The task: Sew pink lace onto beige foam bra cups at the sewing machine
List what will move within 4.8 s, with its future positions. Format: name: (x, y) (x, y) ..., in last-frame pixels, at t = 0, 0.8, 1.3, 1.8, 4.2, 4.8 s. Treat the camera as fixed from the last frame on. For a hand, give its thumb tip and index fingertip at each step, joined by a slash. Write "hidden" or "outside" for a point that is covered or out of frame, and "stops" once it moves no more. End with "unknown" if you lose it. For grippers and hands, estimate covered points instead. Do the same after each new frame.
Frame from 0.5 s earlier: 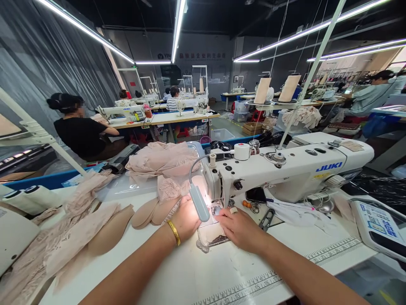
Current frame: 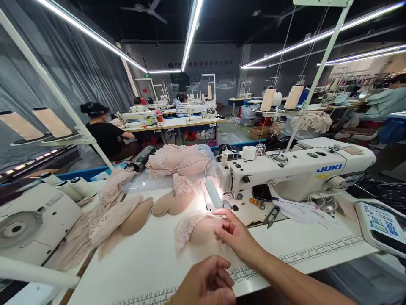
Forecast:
lace-covered bra cup: (198, 229) (212, 246) (215, 242) (221, 250) (229, 226) (228, 221)
left hand: (222, 269)/(225, 256) (203, 238)/(207, 226) (206, 228)/(212, 221) (227, 264)/(231, 262) (214, 218)/(219, 219) (215, 217)/(219, 218)
right hand: (214, 228)/(213, 216) (224, 245)/(226, 218) (227, 240)/(229, 216) (234, 237)/(227, 230) (240, 213)/(236, 217) (239, 206)/(242, 216)

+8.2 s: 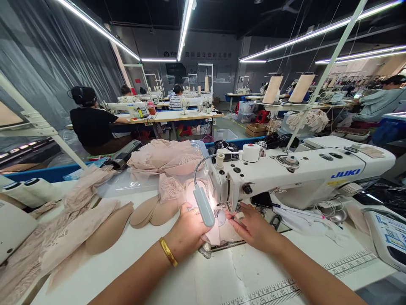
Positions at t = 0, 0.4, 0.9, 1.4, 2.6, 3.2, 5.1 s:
lace-covered bra cup: (213, 222) (208, 216) (200, 208) (187, 196) (186, 219) (186, 218) hidden
right hand: (232, 220)/(229, 220) (234, 237)/(226, 243) (231, 227)/(222, 230) (230, 225)/(222, 225) stops

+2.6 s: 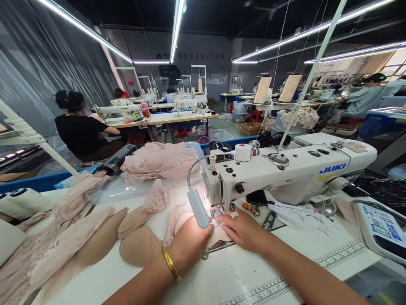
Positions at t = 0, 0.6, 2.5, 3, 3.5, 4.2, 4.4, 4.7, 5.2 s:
pink lace piece: hidden hidden (47, 255) outside outside (197, 287) (197, 287) (200, 269) outside
pink lace piece: hidden hidden (74, 238) outside outside (148, 293) (126, 268) (94, 280) (94, 280)
dark metal thread snips: (269, 220) (269, 220) (269, 220) (269, 220) (271, 219) (237, 238) (254, 233) (267, 220) (267, 220)
left hand: (211, 226)/(215, 233) (206, 231)/(212, 237) (37, 257)/(46, 259) unknown

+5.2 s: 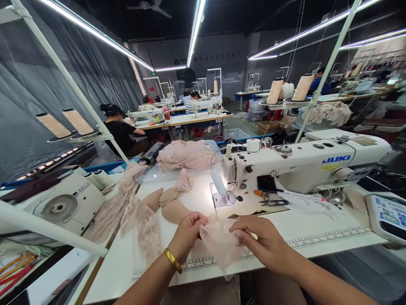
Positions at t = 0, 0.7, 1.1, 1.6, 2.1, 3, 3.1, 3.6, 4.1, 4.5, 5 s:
pink lace piece: (221, 241) (222, 226) (237, 237) (223, 251) (196, 197) (203, 201) (203, 201) (210, 197) (212, 195) (207, 188) (207, 212)
beige foam bra cup: (176, 212) (180, 208) (218, 232) (220, 244) (201, 206) (212, 206) (212, 206) (218, 205) (219, 203) (209, 191) (212, 215)
left hand: (208, 215)/(208, 226) (175, 212)/(182, 211) (224, 225)/(219, 224) (226, 239)/(227, 213) (203, 220)/(203, 226) (222, 207)/(224, 211) (223, 208)/(226, 211) (223, 201)/(226, 202) (223, 200)/(226, 200) (220, 193)/(222, 197) (218, 232)/(226, 236)
right hand: (234, 227)/(231, 232) (228, 200)/(231, 208) (233, 202)/(229, 213) (227, 228)/(227, 230) (225, 210)/(221, 216) (238, 207)/(232, 211) (238, 207)/(232, 211) (238, 204)/(231, 205) (241, 206)/(235, 208) (239, 204)/(233, 206) (219, 219)/(218, 207)

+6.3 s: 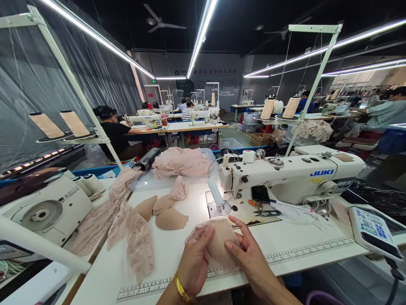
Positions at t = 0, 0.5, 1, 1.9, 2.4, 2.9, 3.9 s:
pink lace piece: (216, 241) (224, 241) (230, 241) (240, 244) (231, 234) (229, 230) (226, 218)
beige foam bra cup: (219, 242) (225, 235) (229, 229) (235, 234) (230, 227) (228, 225) (226, 214)
right hand: (228, 239)/(229, 217) (230, 226)/(224, 215) (235, 214)/(230, 216) (238, 212)/(229, 214) (239, 212)/(229, 214) (241, 216)/(238, 222) (241, 206)/(236, 208)

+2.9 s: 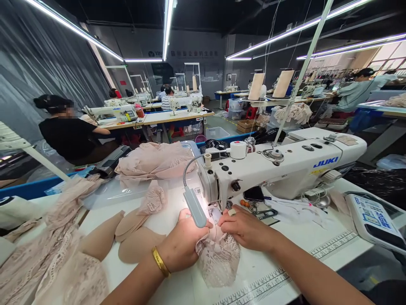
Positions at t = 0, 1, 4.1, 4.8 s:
pink lace piece: (218, 252) (214, 236) (208, 226) (200, 220)
beige foam bra cup: (216, 244) (212, 230) (208, 226) (200, 220)
left hand: (200, 243)/(207, 244) (199, 234)/(208, 233) (200, 230)/(210, 225) (206, 241)/(207, 246)
right hand: (231, 227)/(228, 237) (231, 216)/(225, 219) (226, 216)/(226, 220) (228, 234)/(221, 242)

